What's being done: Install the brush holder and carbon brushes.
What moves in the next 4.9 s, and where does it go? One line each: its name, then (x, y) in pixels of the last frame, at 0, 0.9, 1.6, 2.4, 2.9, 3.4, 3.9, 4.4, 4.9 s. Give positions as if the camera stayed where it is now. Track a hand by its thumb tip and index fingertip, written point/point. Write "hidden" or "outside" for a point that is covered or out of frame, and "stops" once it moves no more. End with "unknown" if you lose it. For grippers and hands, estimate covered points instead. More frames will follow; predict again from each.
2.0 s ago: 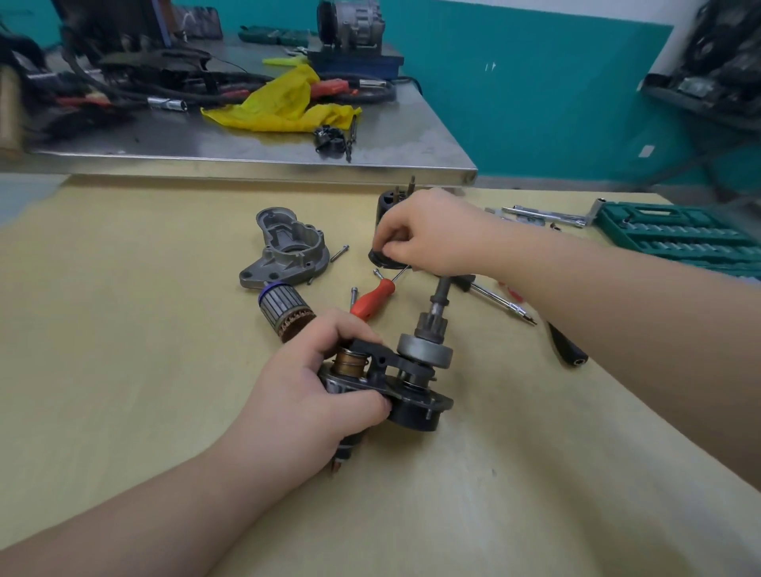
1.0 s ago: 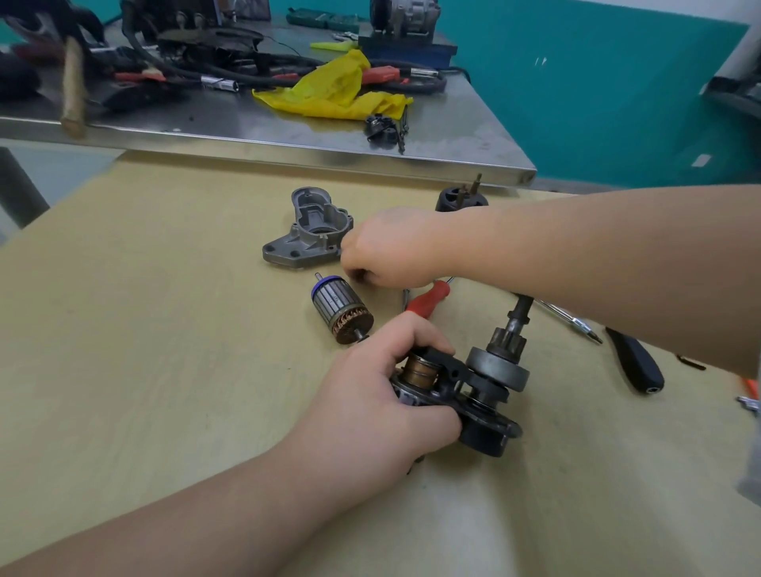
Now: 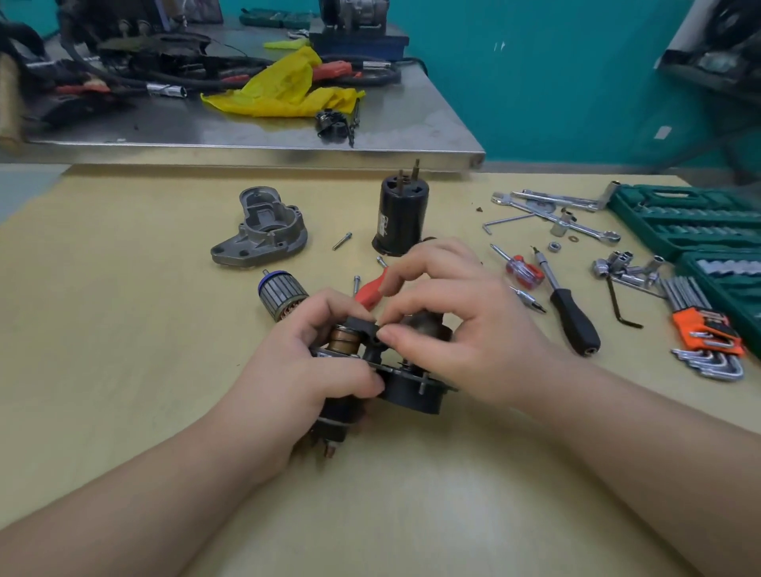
starter drive assembly with solenoid and pinion shaft: (371, 363) (383, 372) (370, 361) (384, 380) (384, 383) (383, 381) (380, 383) (379, 371) (372, 326)
left hand: (380, 392)/(371, 334) (388, 401)/(378, 338) (387, 393)/(379, 336) (395, 412)/(388, 344) (393, 409)/(394, 350) (392, 409)/(391, 350) (389, 410)/(388, 351) (391, 399)/(392, 319) (396, 361)/(373, 290)
right hand: (384, 332)/(386, 329) (386, 346)/(386, 348) (385, 328)/(369, 334) (373, 356)/(380, 349) (385, 372)/(356, 333) (385, 364)/(362, 332) (387, 360)/(363, 333) (380, 351)/(359, 313) (396, 311)/(385, 272)

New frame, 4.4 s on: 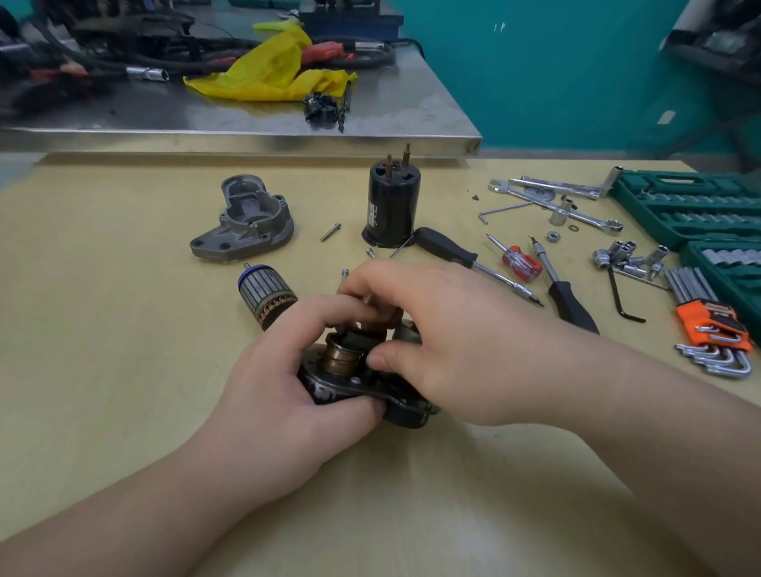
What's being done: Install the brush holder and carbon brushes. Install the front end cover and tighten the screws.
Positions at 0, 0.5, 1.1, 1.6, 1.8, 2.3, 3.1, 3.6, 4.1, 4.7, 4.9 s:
starter drive assembly with solenoid and pinion shaft: (361, 374) (355, 325) (370, 317) (369, 318) (369, 318) (366, 317) (388, 350) (376, 343) (376, 334) (418, 370) (386, 358)
gray cast metal front end cover: (247, 222) (247, 222) (247, 222) (247, 222) (247, 222) (247, 222) (247, 222) (234, 224) (233, 106) (471, 225) (504, 215)
left hand: (374, 405)/(375, 318) (379, 364)/(356, 286) (385, 362)/(361, 296) (376, 349)/(351, 303) (379, 348)/(353, 297) (378, 344)/(358, 307) (402, 392)/(383, 345) (396, 379)/(372, 341) (390, 371)/(364, 341) (409, 420)/(401, 368) (395, 406)/(382, 332)
right hand: (364, 351)/(341, 311) (382, 308)/(370, 266) (427, 264)/(428, 225) (447, 239)/(429, 257) (437, 235)/(430, 256) (443, 233)/(424, 242) (295, 186)/(296, 194) (265, 242)/(254, 212) (232, 104)/(256, 119) (508, 185)/(467, 196) (550, 184)/(487, 195)

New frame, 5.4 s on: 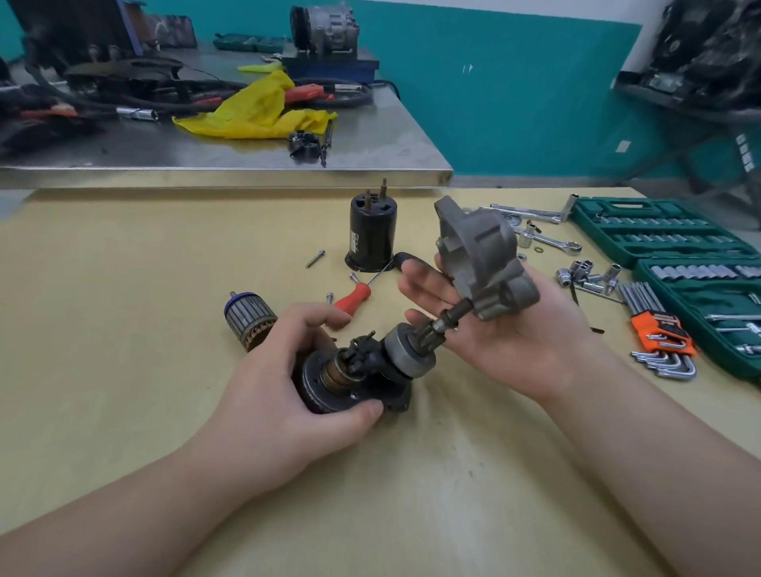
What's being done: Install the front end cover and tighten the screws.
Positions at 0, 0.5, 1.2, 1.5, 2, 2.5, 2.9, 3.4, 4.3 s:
starter drive assembly with solenoid and pinion shaft: (366, 369) (330, 387) (346, 393) (340, 387) (336, 379) (337, 380) (332, 375) (339, 384) (336, 386)
gray cast metal front end cover: (482, 258) (389, 331) (363, 339) (359, 333) (362, 327) (362, 324) stops
left hand: (374, 416)/(345, 316) (388, 418)/(344, 311) (335, 348)/(354, 334) (318, 328)/(358, 324) (321, 322)/(363, 325) (317, 330)/(358, 330) (325, 343)/(350, 335) (338, 370)/(357, 324) (326, 358)/(337, 283)
right hand: (487, 251)/(434, 261) (433, 276)/(389, 297) (439, 288)/(385, 274) (416, 304)/(383, 304) (397, 323)/(376, 304) (399, 320)/(378, 306) (396, 321)/(375, 302) (409, 307)/(384, 295) (403, 318)/(377, 312)

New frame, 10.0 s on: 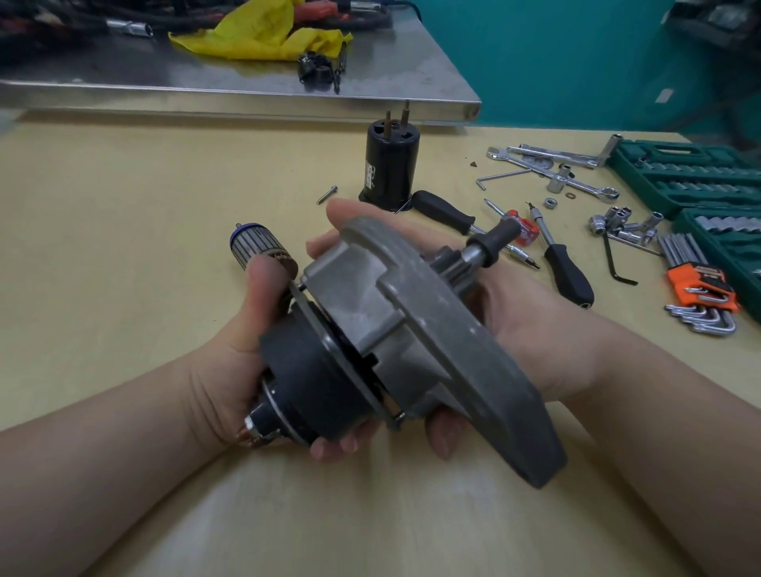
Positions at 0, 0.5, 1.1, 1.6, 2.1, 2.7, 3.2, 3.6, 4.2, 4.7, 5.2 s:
starter drive assembly with solenoid and pinion shaft: hidden (311, 339) (351, 319) (349, 337) (355, 344) (370, 336) (383, 356) (386, 362) (399, 380) (373, 342) (373, 348)
gray cast metal front end cover: hidden (401, 271) (370, 275) (368, 288) (374, 300) (391, 311) (402, 334) (406, 343) (427, 364) (395, 316) (395, 330)
small dark screw: hidden hidden hidden hidden hidden hidden hidden (300, 262) (315, 268) (338, 163) (340, 193)
red-handled screwdriver: hidden hidden (363, 224) (363, 224) (363, 224) (363, 224) (363, 224) (401, 263) (412, 253) stops

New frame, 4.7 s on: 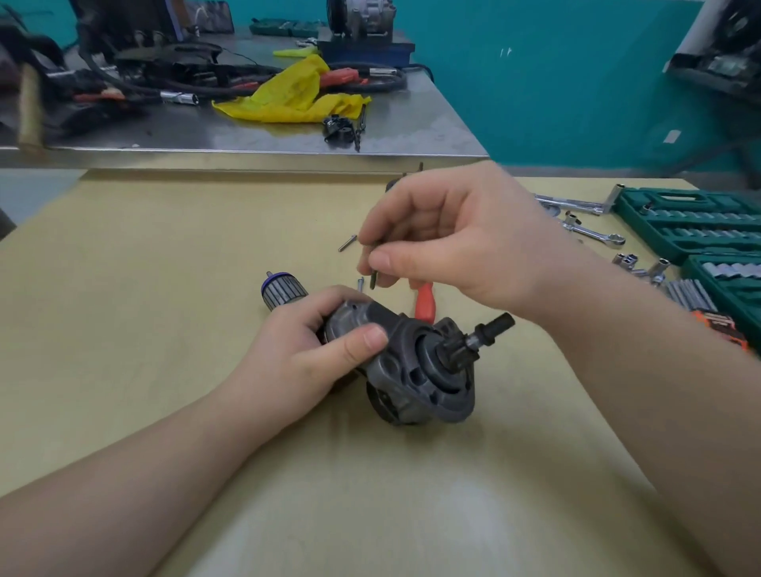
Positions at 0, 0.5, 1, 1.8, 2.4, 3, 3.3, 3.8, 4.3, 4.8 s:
gray cast metal front end cover: (410, 363) (411, 376) (410, 385) (409, 389) (404, 373) stops
small dark screw: (373, 277) (375, 299) (351, 311) (346, 316) hidden hidden hidden hidden hidden hidden
black-handled bit driver: (574, 318) (574, 318) (574, 318) (574, 318) (574, 318) (574, 318) (574, 318) (574, 318) (590, 314) (567, 240)
left hand: (379, 327)/(378, 314) (386, 333)/(382, 306) (379, 339)/(382, 319) (371, 337)/(376, 332) (343, 303)/(370, 335) (344, 298)/(375, 328) (345, 298)/(376, 328) (343, 299)/(376, 329) (343, 302)/(367, 328) (342, 303)/(369, 326)
right hand: (377, 266)/(366, 246) (373, 296)/(370, 293) (364, 316)/(341, 308) (372, 310)/(354, 320) (465, 259)/(449, 257) (505, 284)/(480, 252) (509, 300)/(484, 263) (537, 222)/(540, 224) (548, 260)/(543, 256) (528, 202)/(502, 164)

